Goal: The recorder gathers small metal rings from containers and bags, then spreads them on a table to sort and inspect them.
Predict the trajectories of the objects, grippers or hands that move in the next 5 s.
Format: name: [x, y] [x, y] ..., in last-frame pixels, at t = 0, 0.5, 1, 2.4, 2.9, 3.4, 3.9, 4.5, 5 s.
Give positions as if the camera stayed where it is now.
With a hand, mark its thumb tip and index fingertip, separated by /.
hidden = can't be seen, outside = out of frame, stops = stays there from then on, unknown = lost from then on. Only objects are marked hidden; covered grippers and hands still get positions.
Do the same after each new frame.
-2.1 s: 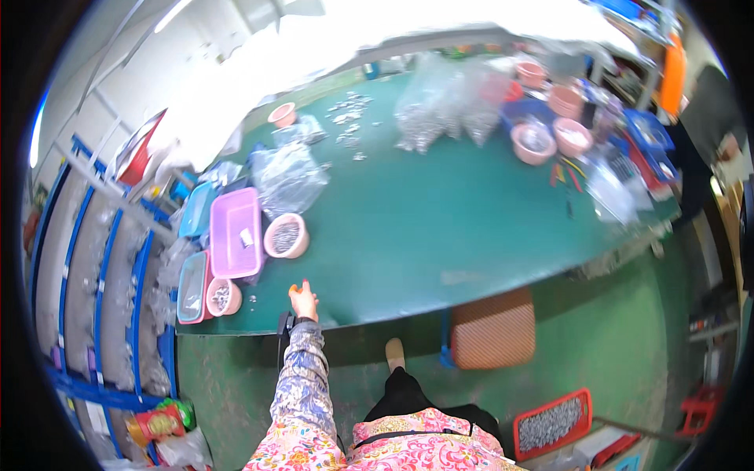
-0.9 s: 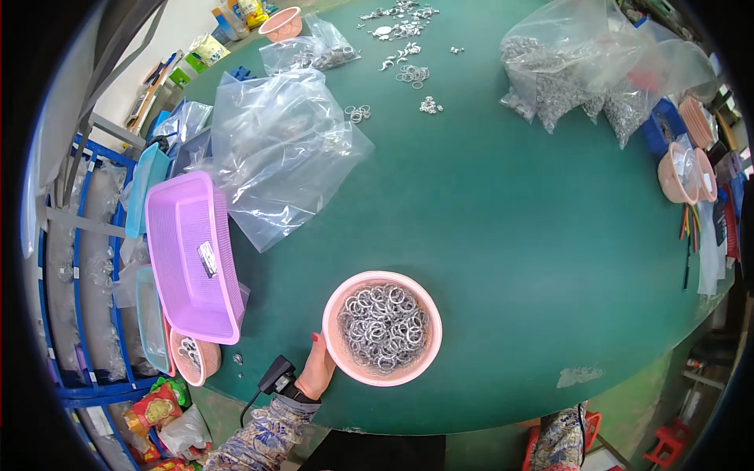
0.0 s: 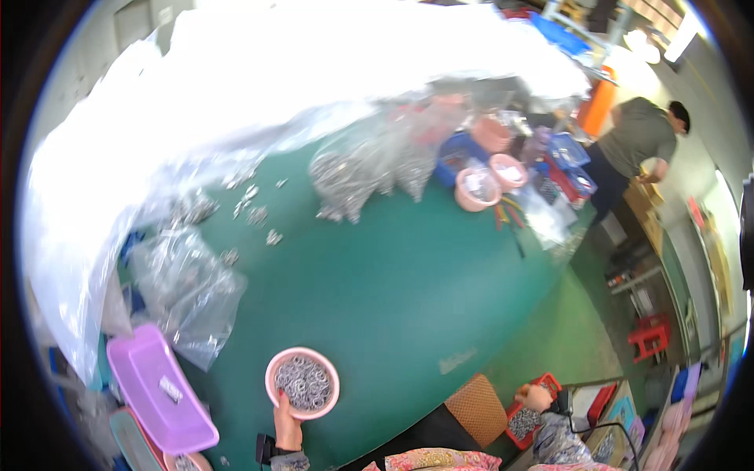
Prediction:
round pink plastic basket: [302, 383] [418, 299] [395, 273] [405, 248] [362, 307] [318, 338] stops
large heap of silver metal rings: [302, 384] [419, 304] [407, 288] [405, 302] [409, 282] [409, 282] [401, 297] [394, 295] [407, 289]
left hand: [284, 391]/[291, 383] [400, 306]/[394, 292] [385, 291]/[363, 279] [406, 315]/[374, 300] [363, 435]/[350, 427] outside [442, 464]/[438, 466] [381, 470]/[365, 469] [386, 314]/[371, 297]
right hand: [513, 400]/[519, 394] [442, 295]/[435, 272] [422, 269]/[411, 251] [434, 236]/[428, 217] [380, 306]/[374, 302] [403, 316]/[395, 316] [429, 315]/[413, 299] [438, 300]/[422, 282] [456, 301]/[447, 282]

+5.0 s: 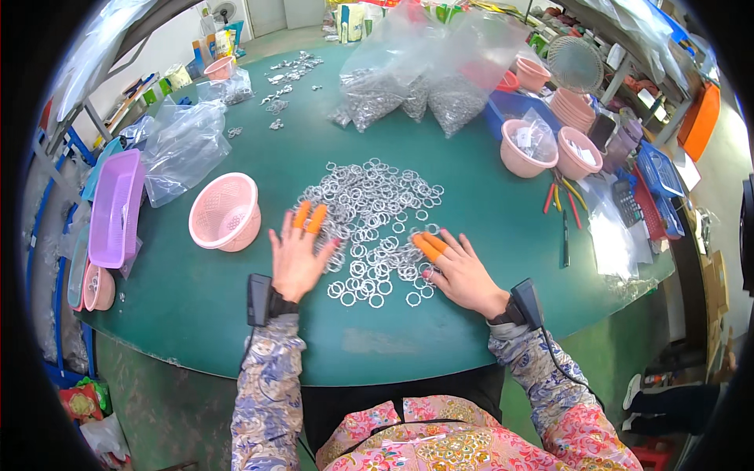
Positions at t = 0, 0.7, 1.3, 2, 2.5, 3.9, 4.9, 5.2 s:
large heap of silver metal rings: [368, 224] [352, 230] stops
small bunch of silver metal rings: hidden hidden [464, 297] [469, 303] [468, 303] [465, 297] [452, 322] [458, 318]
left hand: [326, 241]/[318, 211] [383, 287]/[395, 260] [439, 302]/[444, 284] [457, 309]/[460, 301] [460, 317]/[462, 302] [419, 306]/[426, 293] [438, 330]/[440, 319] [436, 331]/[443, 330]
right hand: [428, 272]/[425, 239] [490, 288]/[495, 262] [475, 296]/[472, 286] [476, 301]/[476, 283] [475, 302]/[475, 285] [479, 305]/[478, 288] [454, 314]/[458, 302] [453, 310]/[453, 304]

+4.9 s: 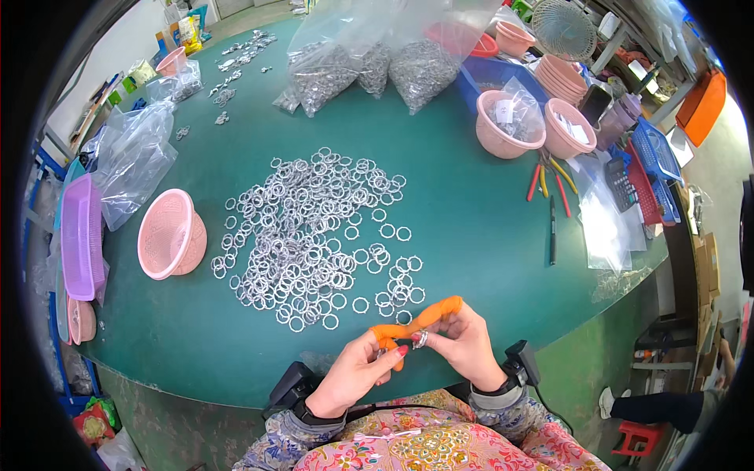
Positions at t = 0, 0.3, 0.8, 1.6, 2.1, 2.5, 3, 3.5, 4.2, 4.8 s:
small bunch of silver metal rings: [418, 339] [424, 335] [388, 363] hidden hidden hidden hidden [379, 361] [371, 365] [377, 364]
left hand: [402, 349]/[405, 334] [400, 350]/[409, 346] [382, 331]/[411, 345] [379, 335]/[395, 337] [387, 338]/[397, 330] [403, 340]/[407, 330] [404, 350]/[402, 331] [385, 331]/[402, 353] [381, 339]/[397, 354] [369, 327]/[402, 343]
right hand: [420, 331]/[424, 317] [418, 328]/[419, 318] [413, 348]/[402, 332] [411, 295]/[402, 283] [412, 321]/[403, 304] [405, 332]/[395, 317] [409, 334]/[401, 321] [423, 286]/[410, 268] [420, 270]/[414, 264] [404, 346]/[384, 329]

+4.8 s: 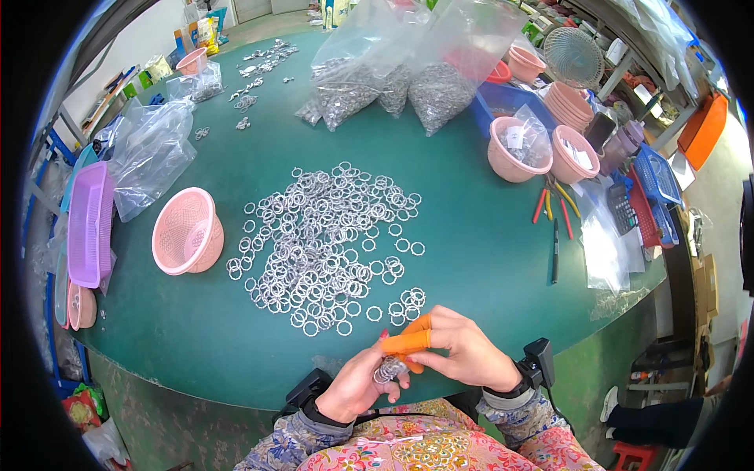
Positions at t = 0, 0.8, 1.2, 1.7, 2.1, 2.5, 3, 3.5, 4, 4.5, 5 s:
small bunch of silver metal rings: [388, 370] [385, 369] [354, 361] [366, 367] [375, 371] [384, 375] [377, 378] [378, 377] [380, 378] [380, 377] [373, 377]
left hand: [382, 334]/[412, 351] [395, 344]/[411, 348] [361, 335]/[377, 334] [397, 352]/[408, 348] [404, 354]/[411, 358] [386, 343]/[409, 358] [386, 347]/[403, 362] [389, 350]/[404, 361] [391, 353]/[407, 361] [376, 340]/[405, 360] [381, 346]/[396, 360]
right hand: [416, 352]/[399, 335] [427, 319]/[418, 303] [425, 336]/[411, 322] [418, 345]/[413, 328] [414, 347]/[408, 333] [412, 353]/[403, 340] [421, 296]/[413, 284] [439, 306]/[428, 294] [432, 326]/[421, 313] [419, 336]/[408, 312] [413, 314]/[403, 302]

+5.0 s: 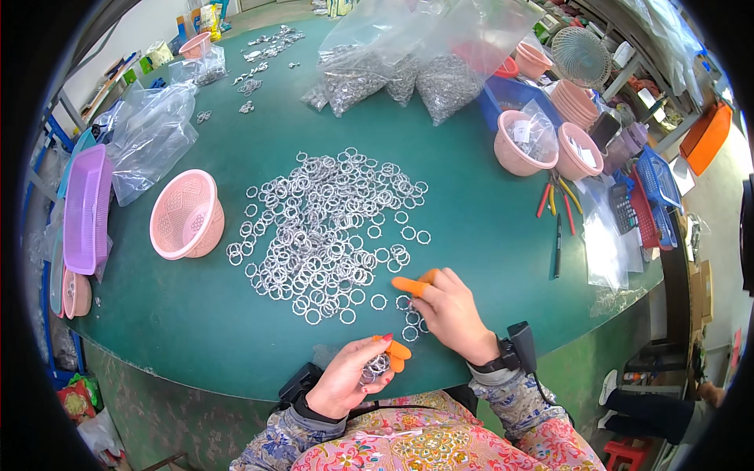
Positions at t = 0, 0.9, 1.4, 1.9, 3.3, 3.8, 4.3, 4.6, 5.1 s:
small bunch of silver metal rings: [376, 367] [378, 368] [374, 365] [369, 363] [353, 365] [354, 368] [355, 371] [356, 372] [368, 368]
left hand: [384, 336]/[399, 351] [388, 339]/[404, 350] [378, 331]/[403, 349] [373, 331]/[395, 346] [357, 329]/[377, 348] unknown
right hand: [416, 303]/[407, 291] [418, 326]/[408, 312] [432, 325]/[425, 308] [425, 324]/[412, 311] [414, 337]/[407, 320] [390, 306]/[380, 287] [402, 305]/[403, 273] [406, 300]/[405, 279] [395, 329]/[386, 302]

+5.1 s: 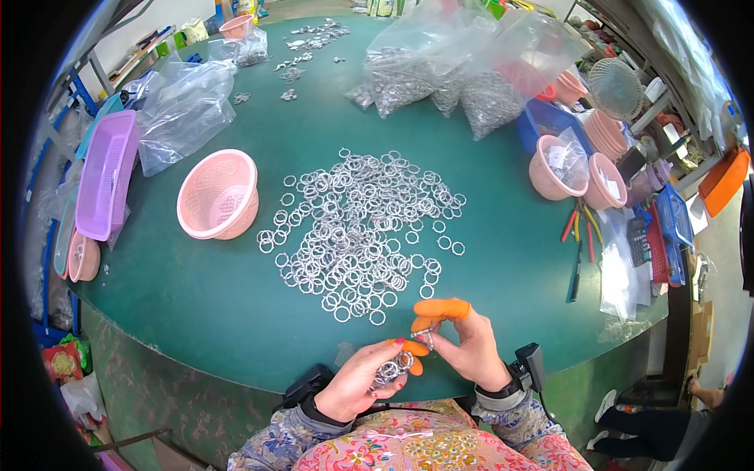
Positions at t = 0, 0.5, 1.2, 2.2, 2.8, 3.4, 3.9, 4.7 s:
large heap of silver metal rings: [359, 228] [359, 228] [357, 213] [392, 211] [384, 203] [394, 203] stops
small bunch of silver metal rings: [391, 370] [374, 368] hidden [213, 290] stops
left hand: [395, 339]/[414, 353] [376, 330]/[396, 338] [235, 287]/[223, 266] [335, 253]/[333, 227] [337, 251]/[329, 224] [377, 272]/[370, 233] [393, 330]/[399, 313] [389, 341]/[389, 329]
right hand: [423, 334]/[419, 307] [409, 362]/[390, 347] [351, 311]/[325, 287] [449, 302]/[448, 270] [451, 301]/[452, 271] [430, 311]/[432, 283] [448, 324]/[445, 300] [432, 336]/[427, 322]

